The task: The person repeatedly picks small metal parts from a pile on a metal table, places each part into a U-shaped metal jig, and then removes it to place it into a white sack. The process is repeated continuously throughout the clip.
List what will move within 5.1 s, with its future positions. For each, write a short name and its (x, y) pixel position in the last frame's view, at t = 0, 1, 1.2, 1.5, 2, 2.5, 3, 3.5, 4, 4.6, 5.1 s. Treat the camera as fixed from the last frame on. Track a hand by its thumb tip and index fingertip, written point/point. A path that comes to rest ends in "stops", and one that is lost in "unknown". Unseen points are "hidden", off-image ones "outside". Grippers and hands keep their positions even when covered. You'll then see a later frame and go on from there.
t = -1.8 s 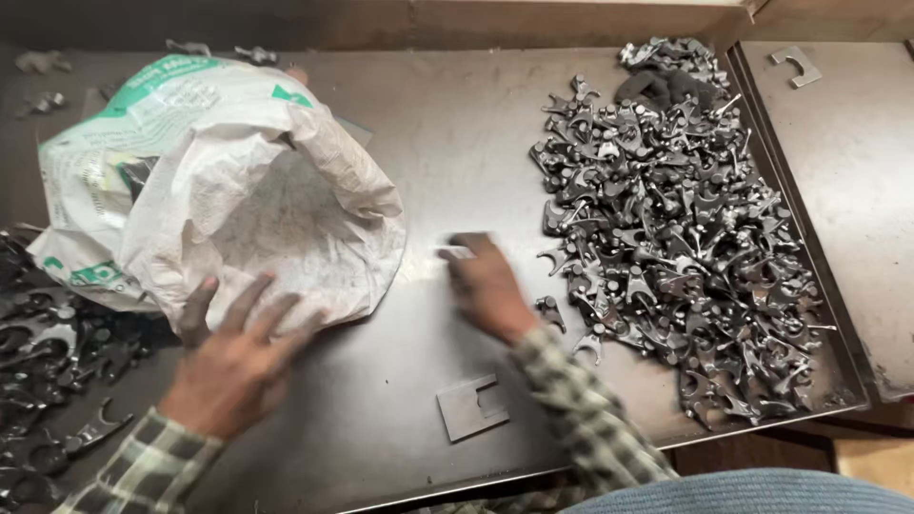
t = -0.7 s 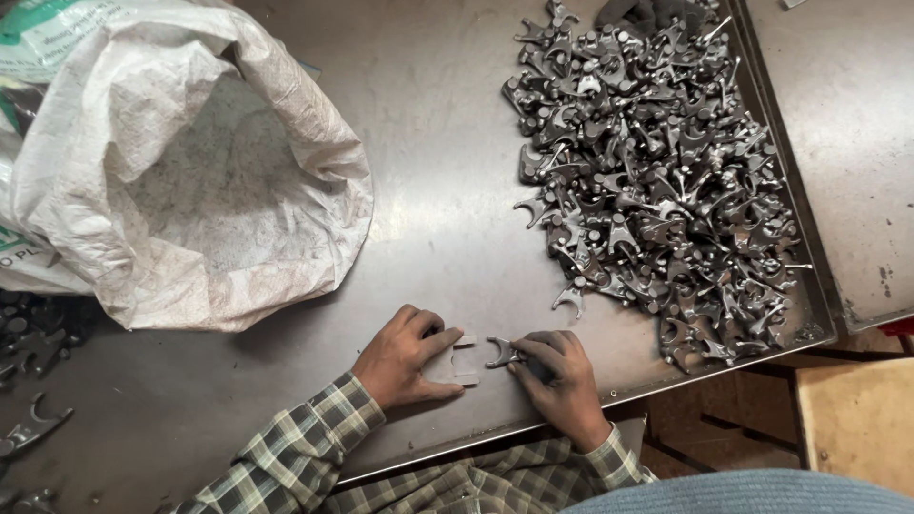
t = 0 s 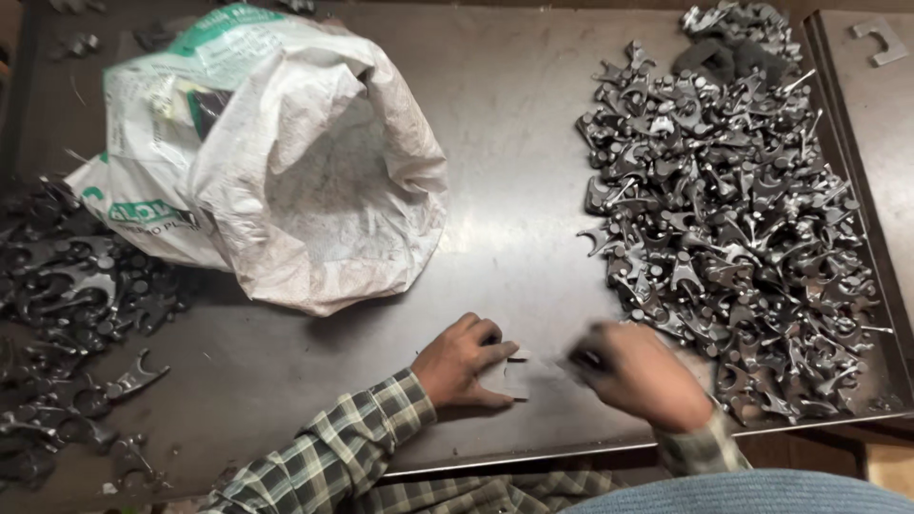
forked metal part: (620, 347) (596, 373) (587, 391) (560, 382) (561, 380) hidden hidden hidden hidden (621, 386) (561, 401)
forked metal part: hidden hidden hidden hidden hidden (618, 348) (532, 379) (662, 378) (667, 373) hidden hidden
forked metal part: hidden hidden hidden hidden hidden hidden hidden hidden hidden (597, 362) (537, 382)
right hand: (564, 367)/(560, 348) (599, 375)/(605, 353) (595, 401)/(600, 370) (567, 398)/(574, 370) (567, 385)/(574, 361) (610, 354)/(620, 326) (533, 392)/(540, 364) (655, 380)/(668, 347) (658, 342)/(676, 330) (599, 375)/(612, 354) (548, 392)/(548, 370)

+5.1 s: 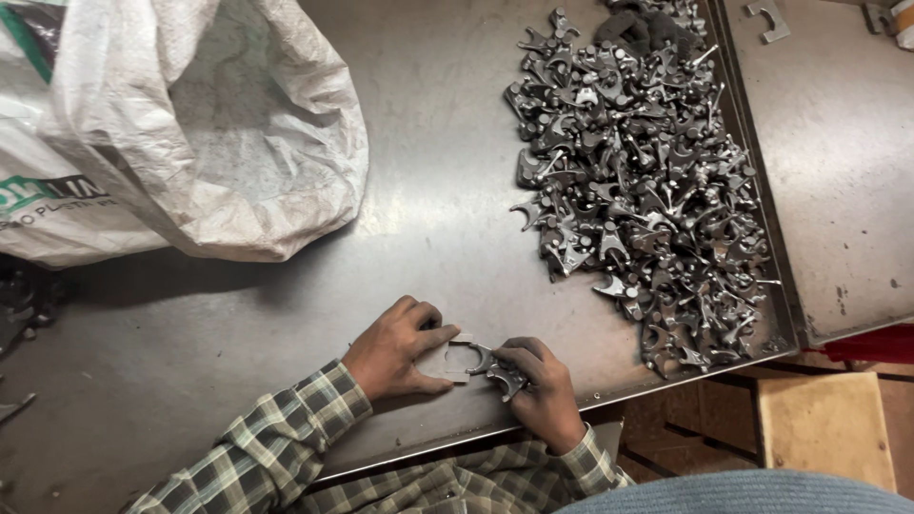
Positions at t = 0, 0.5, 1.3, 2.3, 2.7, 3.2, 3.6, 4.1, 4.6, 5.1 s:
white woven sack: (179, 126) (179, 126) (179, 126) (155, 128) (148, 152) stops
forked metal part: (486, 363) (534, 340) hidden hidden hidden hidden hidden hidden hidden hidden
forked metal part: hidden hidden hidden (552, 336) (529, 346) (490, 358) (480, 360) (535, 313) hidden hidden
forked metal part: hidden hidden hidden (523, 307) (523, 307) (523, 307) (523, 307) (510, 330) (497, 353) (483, 361)
left hand: (445, 388)/(454, 331) (454, 382)/(458, 327) (456, 380)/(460, 328) (276, 326)/(262, 278) (439, 396)/(449, 324) (440, 392)/(450, 329) (443, 389)/(454, 328) stops
right hand: (497, 371)/(496, 349) (531, 344)/(522, 319) (501, 182)/(531, 145) (564, 328)/(566, 306) (519, 362)/(533, 335) (498, 375)/(500, 351) (488, 374)/(488, 350) (514, 305)/(522, 288) (507, 366)/(509, 340) (497, 371)/(496, 350)

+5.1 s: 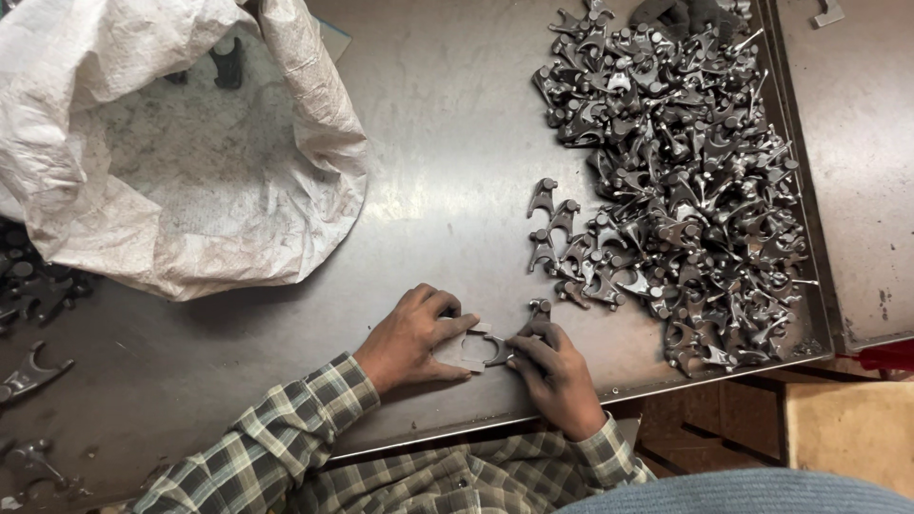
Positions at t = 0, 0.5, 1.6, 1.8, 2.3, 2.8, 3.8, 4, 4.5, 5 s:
forked metal part: (500, 351) (499, 349) (527, 365) (520, 366) (546, 331) hidden hidden hidden hidden hidden
forked metal part: (538, 313) (538, 313) (493, 344) (484, 344) hidden hidden hidden hidden hidden hidden
forked metal part: hidden hidden hidden hidden hidden hidden (534, 338) (508, 345) (539, 336) hidden
right hand: (513, 362)/(513, 340) (513, 362)/(511, 333) (531, 366)/(518, 335) (534, 370)/(512, 332) (549, 326)/(542, 311) (564, 230)/(569, 204) (541, 354)/(553, 332) (522, 361)/(528, 340) (544, 343)/(545, 328) (560, 342)/(572, 314)

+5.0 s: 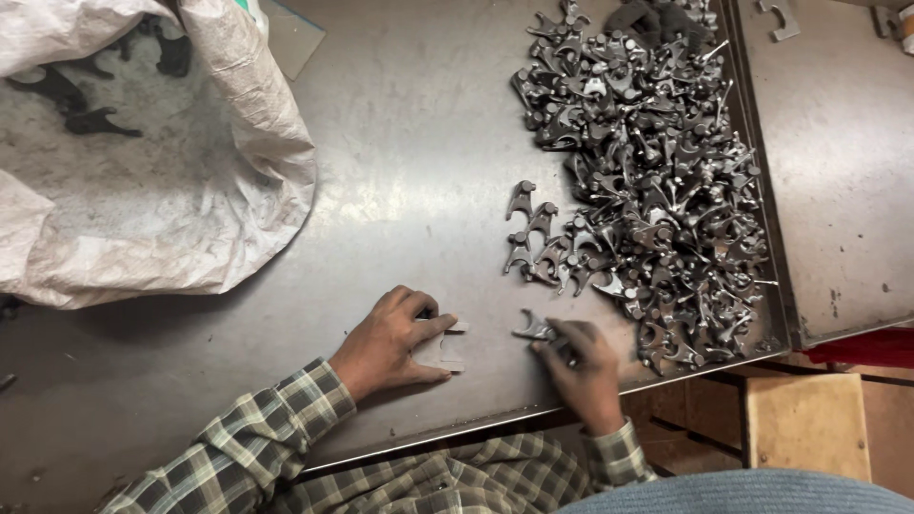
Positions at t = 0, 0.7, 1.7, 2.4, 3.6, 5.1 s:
forked metal part: (537, 330) (477, 349) hidden hidden hidden hidden
forked metal part: (518, 253) (518, 253) (518, 253) (518, 253) (518, 253) (470, 344)
right hand: (537, 342)/(548, 315) (489, 367)/(492, 339) (527, 362)/(528, 333) (524, 365)/(518, 338) (510, 286)/(522, 279) (478, 360)/(480, 332)

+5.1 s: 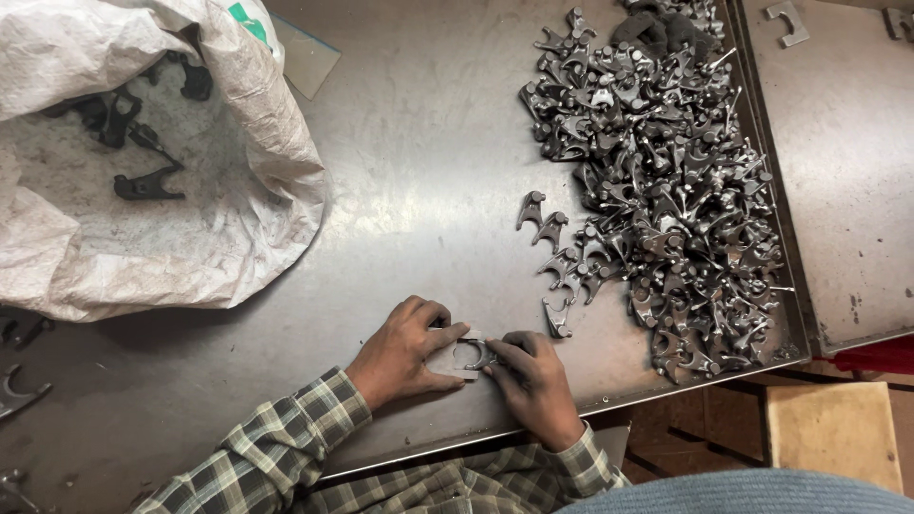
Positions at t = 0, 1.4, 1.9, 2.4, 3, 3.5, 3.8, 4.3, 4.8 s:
forked metal part: (483, 354) (571, 347) hidden hidden hidden hidden hidden hidden hidden
forked metal part: (557, 317) hidden (560, 315) (487, 354) (602, 321) (558, 341) (524, 380) (516, 371) hidden
forked metal part: (558, 268) (558, 268) (558, 268) (558, 268) (558, 268) (533, 323) (497, 356) (486, 352) (530, 348)
right hand: (490, 369)/(493, 341) (575, 355)/(577, 320) (562, 326)/(573, 297) (503, 370)/(504, 345) (569, 313)/(574, 299) (539, 329)/(545, 307) (508, 369)/(512, 345) (499, 364)/(502, 337) (539, 362)/(539, 339)

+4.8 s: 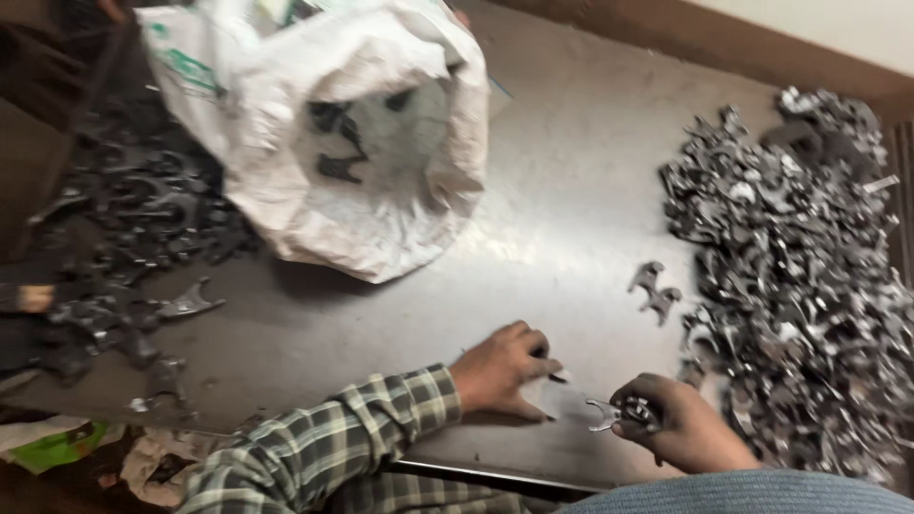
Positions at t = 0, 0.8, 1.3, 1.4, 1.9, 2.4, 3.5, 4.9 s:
white woven sack: (336, 131) (336, 131) (321, 117) (337, 119) (423, 138) stops
forked metal part: (646, 277) (646, 277) (646, 277) (646, 277) (646, 277) (646, 277) (646, 277) (569, 399)
forked metal part: (663, 303) (663, 303) (663, 303) (663, 303) (663, 303) (606, 424) (630, 404) hidden
left hand: (540, 418)/(556, 366) (543, 417)/(557, 365) (422, 257)/(398, 189) (426, 252)/(408, 178) (530, 396)/(545, 321) (519, 420)/(542, 363) (527, 421)/(548, 368) (529, 421)/(550, 367)
right hand: (615, 432)/(618, 409) (637, 233)/(682, 209) (626, 261)/(661, 237) (617, 280)/(649, 253) (659, 406)/(655, 368) (595, 443)/(615, 415) (611, 401)/(611, 381) (572, 417)/(581, 390)

